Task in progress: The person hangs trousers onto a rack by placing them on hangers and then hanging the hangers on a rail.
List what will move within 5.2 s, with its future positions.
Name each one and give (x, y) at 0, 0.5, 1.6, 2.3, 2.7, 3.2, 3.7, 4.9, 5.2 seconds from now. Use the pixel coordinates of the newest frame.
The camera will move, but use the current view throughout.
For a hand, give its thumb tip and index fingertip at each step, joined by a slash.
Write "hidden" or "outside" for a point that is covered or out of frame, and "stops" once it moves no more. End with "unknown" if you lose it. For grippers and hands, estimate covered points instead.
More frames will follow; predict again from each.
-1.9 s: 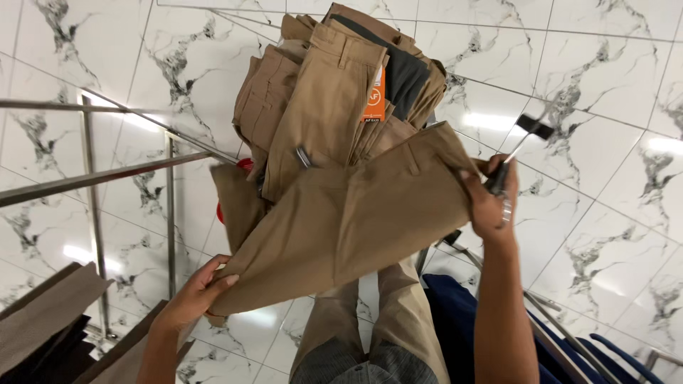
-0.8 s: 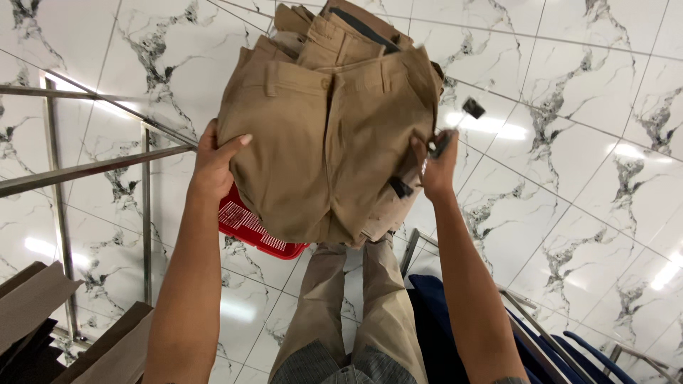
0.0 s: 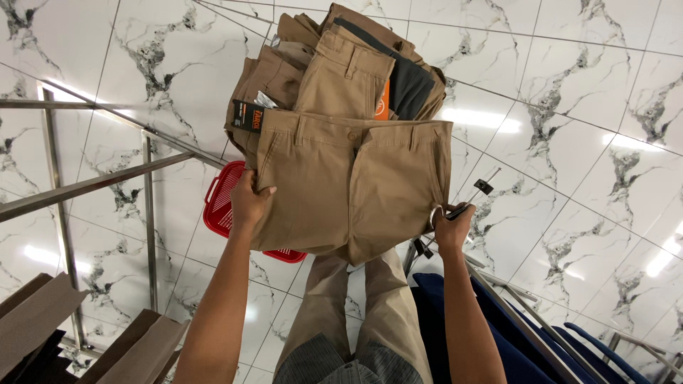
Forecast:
black and metal clip hanger: (456, 213) (418, 178) (391, 238) (369, 216) (349, 217) (350, 207) (353, 184) (359, 93) (364, 93)
left hand: (277, 188)/(259, 172) (334, 194)/(328, 167) (321, 180)/(354, 236) (284, 161)/(303, 213) (261, 179)/(285, 222) (257, 164)/(282, 211) (294, 161)/(291, 189) (301, 92)/(295, 79) (308, 94)/(301, 80)
right hand: (439, 206)/(457, 207) (404, 174)/(405, 174) (369, 248)/(380, 258) (394, 224)/(385, 202) (441, 185)/(391, 208) (427, 184)/(404, 204) (405, 175)/(402, 180) (419, 103)/(418, 91) (422, 105)/(422, 95)

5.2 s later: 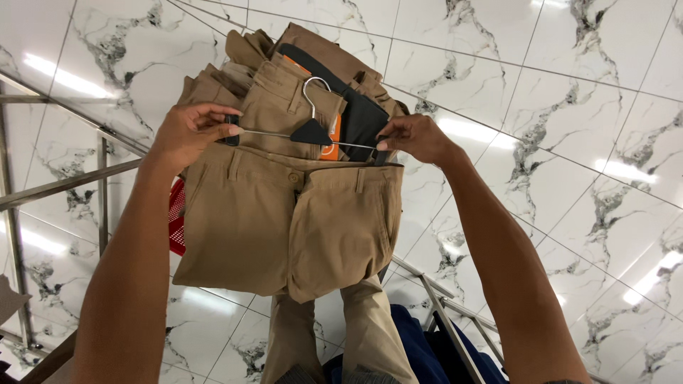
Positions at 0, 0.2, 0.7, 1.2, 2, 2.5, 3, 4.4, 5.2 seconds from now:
khaki cargo trousers: (292, 222) (292, 222) (284, 220) (285, 217) (287, 222) (288, 221) (287, 215) (257, 226) (265, 229)
black and metal clip hanger: (311, 132) (312, 132) (306, 137) (303, 140) (310, 149) (308, 148) (312, 136) (279, 146) (285, 150)
left hand: (241, 132)/(237, 115) (247, 116)/(226, 89) (360, 172)/(346, 163) (368, 170)/(357, 180) (363, 168)/(349, 158) (364, 170)/(351, 153) (257, 199)/(237, 178) (214, 155)/(221, 148) (221, 169)/(214, 161)
right hand: (376, 149)/(378, 137) (376, 148)/(378, 137) (374, 148)/(374, 139) (370, 155)/(371, 147) (375, 160)/(377, 150) (374, 164)/(376, 149) (356, 112)/(352, 100) (213, 145)/(219, 134) (218, 154)/(224, 143)

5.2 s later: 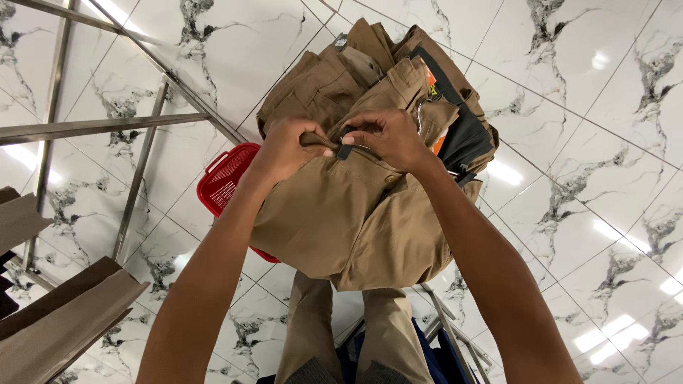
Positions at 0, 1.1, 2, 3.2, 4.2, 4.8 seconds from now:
khaki cargo trousers: (352, 219) (354, 218) (357, 217) (357, 217) (375, 215) (379, 215)
black and metal clip hanger: (410, 151) (415, 147) (418, 146) (423, 144) (409, 149) (414, 152)
left hand: (333, 152)/(326, 143) (339, 150)/(331, 116) (340, 154)/(331, 116) (353, 147)/(341, 122) (359, 131)/(349, 123) (364, 149)/(364, 127)
right hand: (344, 139)/(348, 130) (344, 126)/(344, 112) (343, 131)/(341, 112) (369, 130)/(370, 107) (475, 171)/(466, 167) (460, 181)/(464, 175)

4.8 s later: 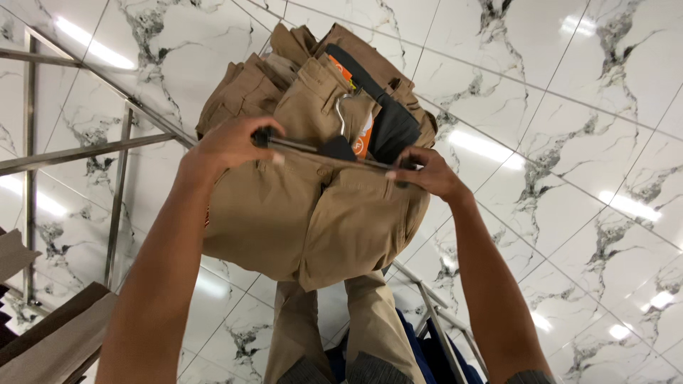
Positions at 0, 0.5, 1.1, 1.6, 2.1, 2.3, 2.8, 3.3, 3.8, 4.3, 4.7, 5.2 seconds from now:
khaki cargo trousers: (309, 215) (300, 235) (197, 383) outside outside outside outside outside outside outside outside outside
black and metal clip hanger: (336, 149) (320, 174) (177, 347) outside outside outside outside outside outside outside outside outside
left hand: (281, 154)/(282, 132) (252, 186)/(245, 183) outside outside outside outside outside outside outside outside outside outside
right hand: (387, 172)/(394, 166) (380, 195)/(377, 188) outside/(237, 374) outside outside outside outside outside outside outside unknown

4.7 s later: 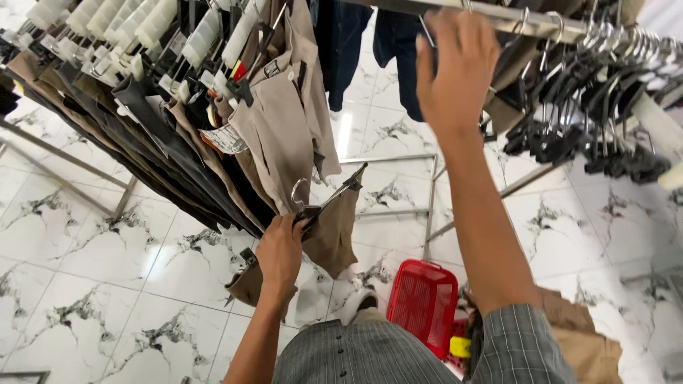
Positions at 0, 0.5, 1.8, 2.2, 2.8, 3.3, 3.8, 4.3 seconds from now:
khaki cargo trousers: (323, 237) (309, 148) (297, 102) (289, 133) (297, 147) (279, 151) (271, 158) (277, 154)
black and metal clip hanger: (307, 215) (283, 107) (286, 53) (286, 53) (286, 53) hidden hidden hidden
left hand: (301, 223)/(294, 218) (287, 111)/(275, 114) (321, 151)/(304, 150) (309, 209)/(291, 206) (275, 227)/(273, 220) (268, 215)/(269, 215) (255, 217)/(258, 221) (272, 228)/(271, 249)
right hand: (422, 37)/(427, 20) (429, 14)/outside (413, 32)/outside (393, 153)/(397, 137) (361, 184)/(355, 182) (334, 125)/(334, 119) (324, 122)/(317, 120) (347, 151)/(349, 151)

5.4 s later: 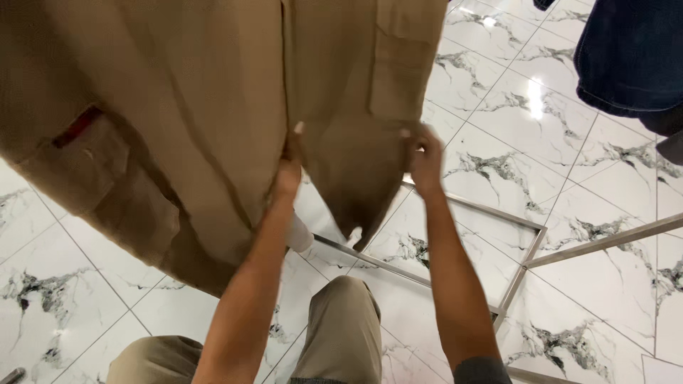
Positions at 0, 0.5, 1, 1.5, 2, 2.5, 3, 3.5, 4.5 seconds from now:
khaki cargo trousers: (245, 107) (224, 139) (240, 130) (243, 116) (268, 124) (288, 138) (287, 155) (268, 154) (242, 86)
left hand: (300, 128)/(283, 127) (333, 192)/(332, 194) (308, 271)/(306, 269) (167, 221)/(159, 229) (198, 223)/(198, 231) (243, 253)/(243, 254) (238, 277)/(241, 272) (244, 301)/(239, 305) (267, 287)/(264, 297)
right hand: (401, 129)/(401, 136) (373, 217)/(369, 213) (377, 268)/(372, 273) (248, 165)/(253, 154) (282, 191)/(289, 205) (292, 233)/(290, 239) (305, 257)/(309, 256) (320, 267)/(320, 264) (370, 193)/(370, 193)

